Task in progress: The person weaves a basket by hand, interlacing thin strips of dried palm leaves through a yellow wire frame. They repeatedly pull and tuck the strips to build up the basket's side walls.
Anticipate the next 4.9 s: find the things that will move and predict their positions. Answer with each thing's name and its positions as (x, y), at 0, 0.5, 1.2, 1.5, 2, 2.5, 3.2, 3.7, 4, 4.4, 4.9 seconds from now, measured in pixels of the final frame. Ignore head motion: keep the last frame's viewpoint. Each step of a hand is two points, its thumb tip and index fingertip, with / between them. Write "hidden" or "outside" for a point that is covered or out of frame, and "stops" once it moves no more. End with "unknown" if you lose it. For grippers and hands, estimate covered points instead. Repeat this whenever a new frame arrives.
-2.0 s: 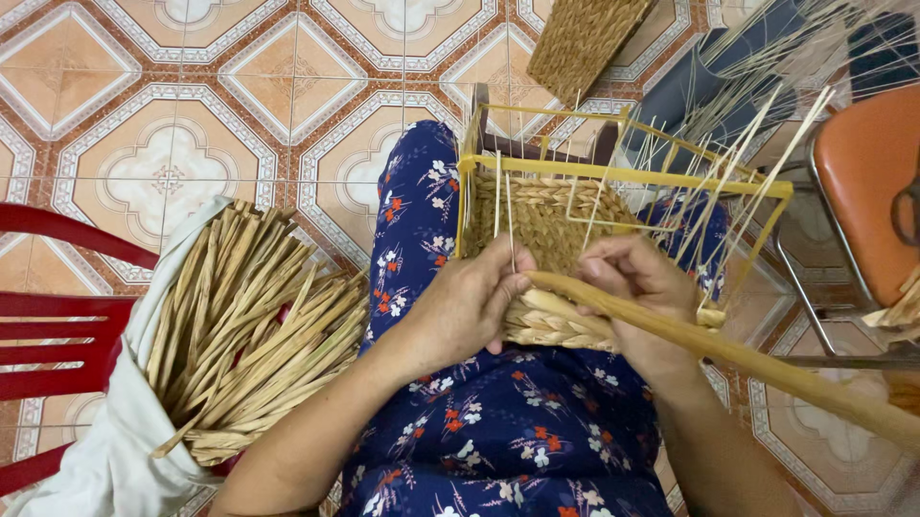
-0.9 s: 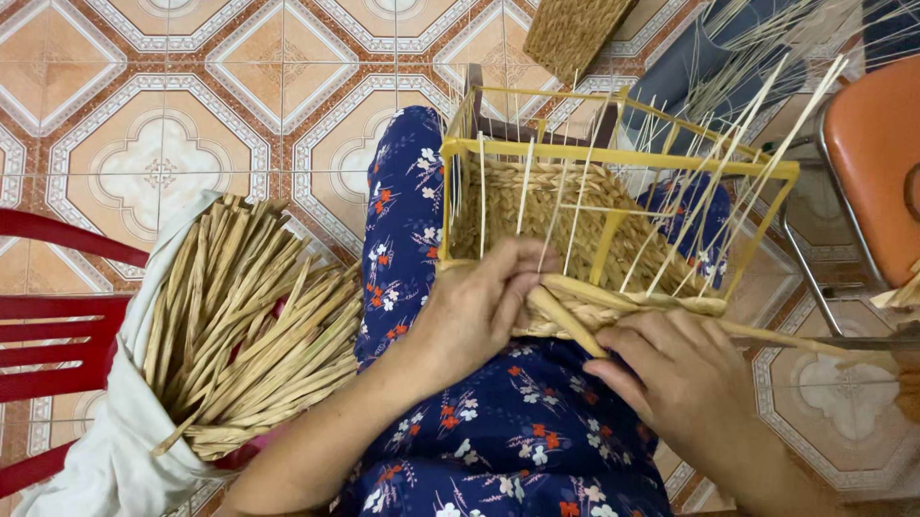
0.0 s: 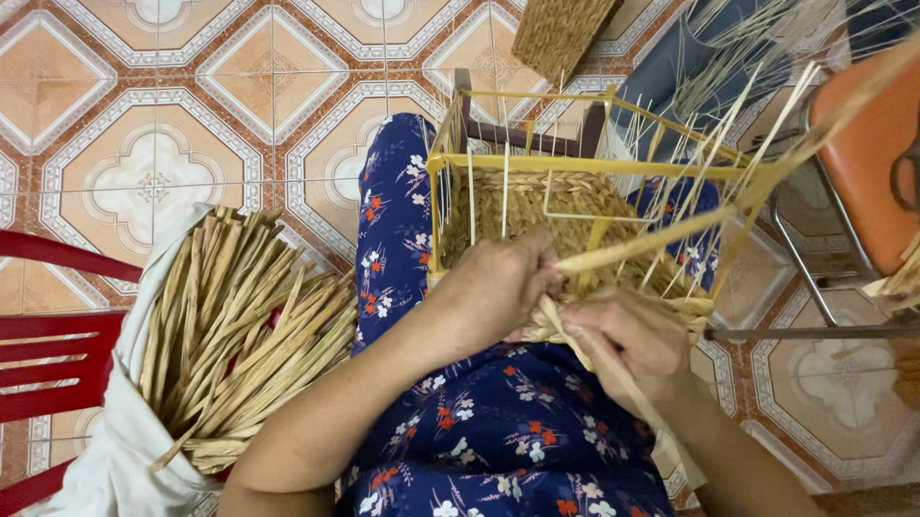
dried palm leaf strip: (632, 395) (616, 358) (639, 304) (764, 290) (595, 333) (596, 317) (501, 182) (535, 230) (687, 227) (782, 257) (758, 274)
dried palm leaf strip: (719, 215) (602, 297) (641, 286) (608, 309) (781, 260) (608, 393) (638, 350) stops
left hand: (553, 279)/(545, 279) (558, 279)/(566, 272) (573, 295)/(554, 292) (562, 319)/(547, 312) (561, 309)/(543, 313) (563, 284)/(547, 281) (562, 243)/(569, 235) (409, 271)/(385, 249) (446, 268)/(430, 231) (435, 262)/(440, 246) (425, 247)/(407, 223)
right hand: (559, 312)/(560, 312) (627, 317)/(647, 302) (675, 313)/(704, 293) (591, 315)/(625, 291) (619, 340)/(662, 298) (615, 260)/(611, 230) (624, 276)/(622, 246) (647, 302)/(645, 271) (763, 269)/(744, 272) (777, 285)/(756, 296) (762, 280)/(748, 286)

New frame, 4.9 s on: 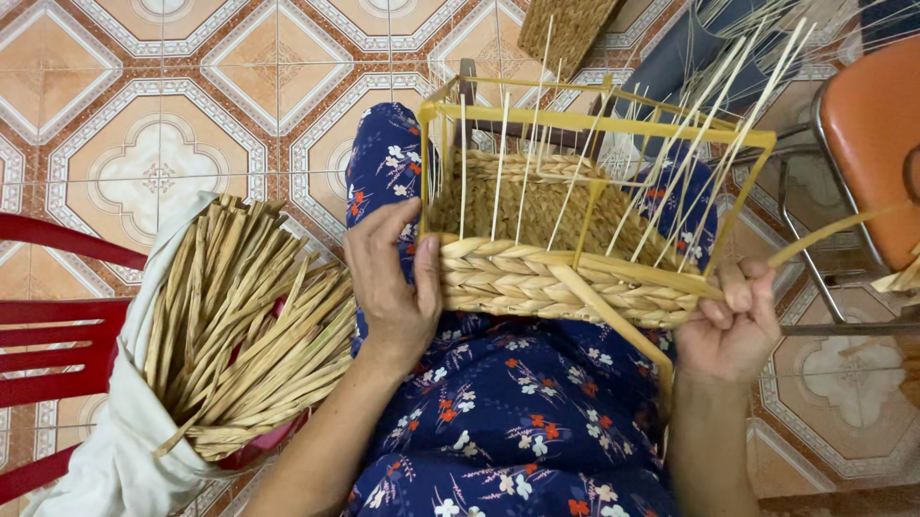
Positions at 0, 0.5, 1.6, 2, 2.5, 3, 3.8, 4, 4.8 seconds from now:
woven basket with yellow wire frame: (578, 208) (573, 210) (565, 206) (557, 203) (566, 197) (558, 197) (554, 204) stops
dried palm leaf strip: (769, 264) (759, 267) (869, 348) (606, 298) (656, 354) (657, 354) (808, 225) (886, 350) (658, 299)
dried palm leaf strip: (632, 335) (632, 335) (815, 200) (782, 143) (859, 273) (655, 279) (654, 307) (658, 309) outside
left hand: (428, 231)/(411, 205) (525, 227)/(511, 218) (596, 270)/(584, 261) (585, 264)/(579, 256) (589, 261)/(602, 244) (582, 256)/(594, 252) (603, 258)/(593, 253) (605, 260)/(610, 248) (637, 303)/(639, 262)
right hand: (773, 270)/(758, 276) (770, 273)/(751, 280) (636, 299)/(634, 274) (624, 274)/(621, 255) (655, 302)/(666, 267) (668, 327)/(692, 298) (669, 266)/(654, 254) (669, 302)/(678, 269) (696, 321)/(705, 291)

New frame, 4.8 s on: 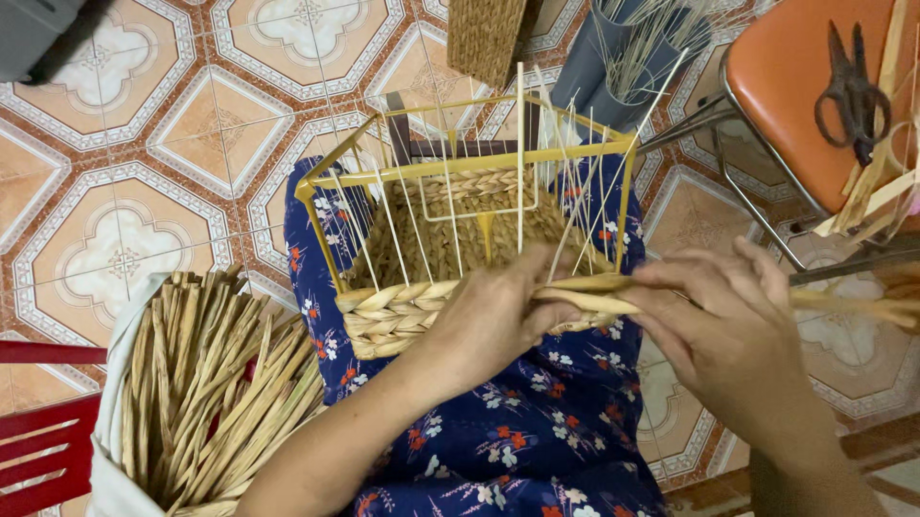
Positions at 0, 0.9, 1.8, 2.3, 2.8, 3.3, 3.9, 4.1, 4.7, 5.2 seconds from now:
woven basket with yellow wire frame: (470, 227) (471, 224) (469, 226) (465, 226) (466, 221) (463, 225) (467, 229) (467, 226) (467, 226) (440, 232)
dried palm leaf strip: (589, 302) (643, 270) (617, 293) (612, 305) (664, 333) (651, 270) (608, 167) (621, 187) (695, 254) (613, 237)
dried palm leaf strip: (819, 302) (642, 313) (759, 173) (764, 233) (621, 275) (649, 294) (642, 317) (632, 308) (655, 302) (611, 331)
left hand: (570, 309)/(566, 269) (575, 285)/(588, 262) (586, 270)/(573, 268) (578, 265)/(583, 249) (589, 258)/(588, 254) (610, 302)/(597, 284) (594, 279)/(600, 254) (593, 268)/(600, 261) (605, 279)/(613, 254) (610, 241)/(605, 229)
right hand: (629, 315)/(629, 286) (652, 300)/(659, 254) (629, 295)/(629, 276) (605, 285)/(612, 262) (651, 275)/(664, 269) (673, 267)/(677, 244) (632, 225)/(621, 189) (644, 225)/(639, 205) (681, 330)/(671, 306) (635, 245)/(619, 234)

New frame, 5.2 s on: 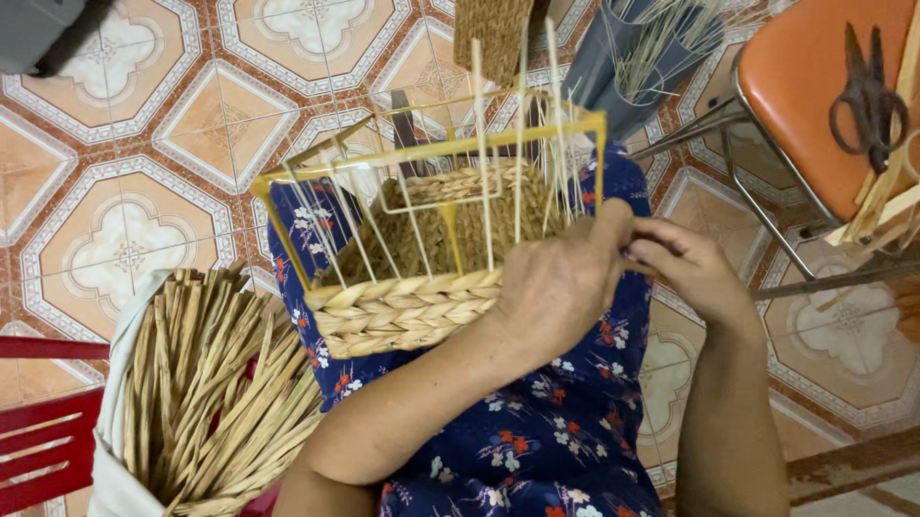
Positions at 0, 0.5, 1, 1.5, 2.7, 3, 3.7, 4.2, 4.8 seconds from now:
woven basket with yellow wire frame: (443, 230) (519, 203) (509, 216) (497, 212) stops
dried palm leaf strip: (623, 244) (523, 222) (448, 252) (420, 272) hidden hidden (454, 292) (479, 260) (403, 188)
dried palm leaf strip: (617, 341) (550, 390) (404, 366) (416, 369) (450, 242) (417, 257) (436, 269) (445, 288) (456, 313)
left hand: (619, 246)/(613, 234) (345, 245)/(312, 236) (358, 276)/(349, 251) (352, 277)/(352, 270) (380, 273)/(383, 266) (372, 271)/(376, 267) (376, 259)/(379, 261) (398, 270)/(403, 261) (387, 256)/(392, 254)
right hand: (642, 247)/(627, 235) (728, 216)/(690, 192) (664, 262)/(673, 234) (423, 276)/(408, 255) (421, 261)/(407, 254) (413, 256)/(402, 233) (453, 273)/(459, 260) (452, 276)/(434, 275) (410, 265)/(406, 259)

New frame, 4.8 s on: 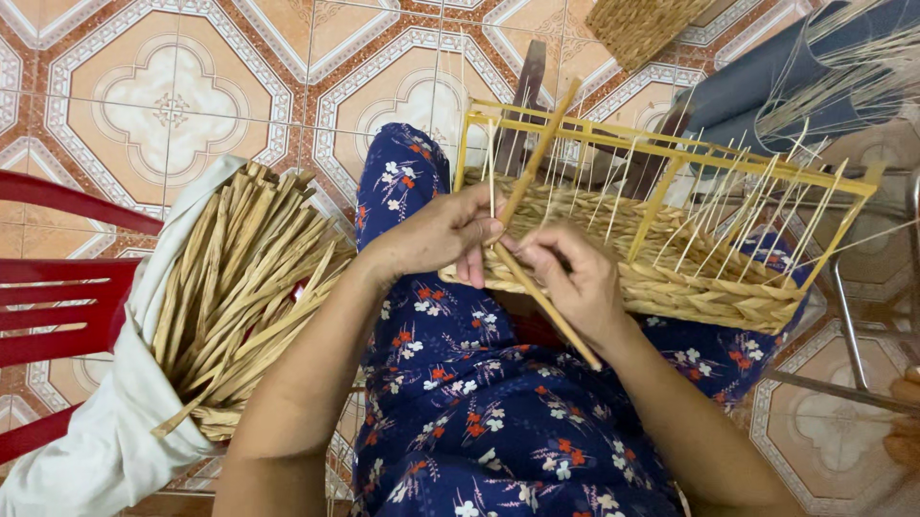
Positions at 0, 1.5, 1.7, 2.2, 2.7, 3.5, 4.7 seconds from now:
woven basket with yellow wire frame: (647, 223) (640, 217) (646, 218) (649, 211) (641, 215) (615, 218) (646, 210)
dried palm leaf strip: (539, 151) (570, 256) (571, 262) (574, 279) (574, 280) (572, 281) (585, 280)
dried palm leaf strip: (549, 309) (577, 232) (562, 223) (569, 250) (581, 254) (589, 245) (589, 245)
long dried palm leaf strip: hidden hidden hidden hidden hidden (242, 213) (821, 356)
left hand: (500, 225)/(504, 223) (532, 243)/(531, 233) (527, 242)/(531, 233) (538, 233)/(546, 225) (530, 227)/(536, 210) (223, 253)/(222, 259) (541, 233)/(537, 225)
right hand: (525, 245)/(522, 237) (587, 253)/(578, 219) (555, 234)/(552, 199) (586, 258)/(609, 230) (601, 281)/(616, 274) (658, 258)/(653, 246) (815, 338)/(821, 323)

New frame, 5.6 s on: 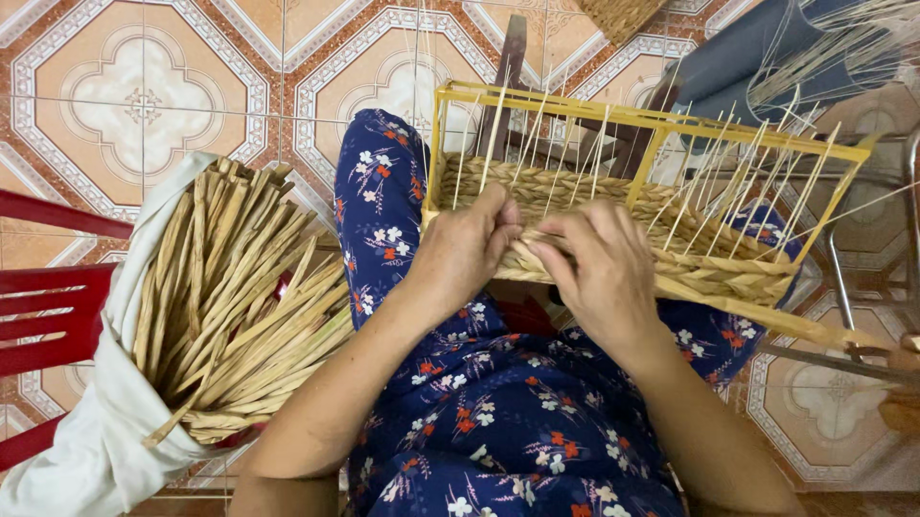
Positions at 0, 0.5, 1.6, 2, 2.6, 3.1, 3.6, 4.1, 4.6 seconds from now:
dried palm leaf strip: (580, 223) (587, 198) (589, 249) (576, 262) (556, 279) (555, 275) (554, 272) (600, 259) (582, 227)
long dried palm leaf strip: (762, 316) (761, 324) (620, 313) (608, 263) (730, 233) (698, 362) (612, 257) (663, 314) (724, 381)
left hand: (514, 226)/(505, 216) (541, 232)/(534, 223) (519, 223)/(517, 197) (548, 242)/(552, 221) (545, 228)/(542, 222) (569, 230)/(572, 229) (561, 215)/(565, 215) (571, 244)/(578, 235) (578, 245)/(575, 234)
right hand: (533, 250)/(549, 234) (581, 251)/(575, 232) (629, 271)/(638, 257) (637, 281)/(637, 260) (600, 202)/(593, 186) (627, 273)/(647, 236) (630, 272)/(649, 271) (588, 263)/(597, 251) (598, 240)/(596, 227)

